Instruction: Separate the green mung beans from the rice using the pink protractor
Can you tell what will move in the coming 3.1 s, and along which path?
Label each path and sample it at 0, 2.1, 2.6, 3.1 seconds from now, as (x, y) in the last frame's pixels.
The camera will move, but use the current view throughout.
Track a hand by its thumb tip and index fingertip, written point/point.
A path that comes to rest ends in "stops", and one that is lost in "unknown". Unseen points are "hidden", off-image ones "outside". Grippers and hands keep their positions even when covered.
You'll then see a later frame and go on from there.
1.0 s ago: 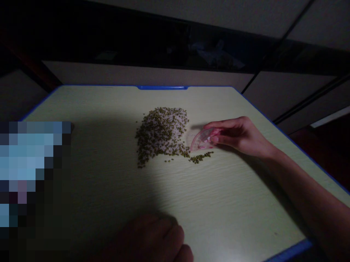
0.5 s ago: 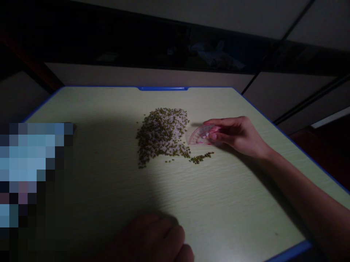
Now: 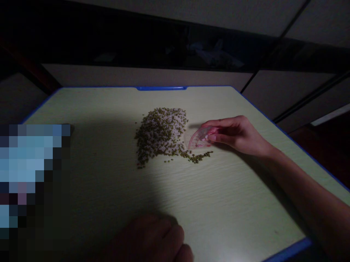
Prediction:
pink transparent protractor: (202, 138) (200, 134) (195, 133) (202, 139)
right hand: (208, 139)/(198, 130) (207, 137)/(200, 126) (202, 134)/(193, 126) (209, 138)/(199, 129)

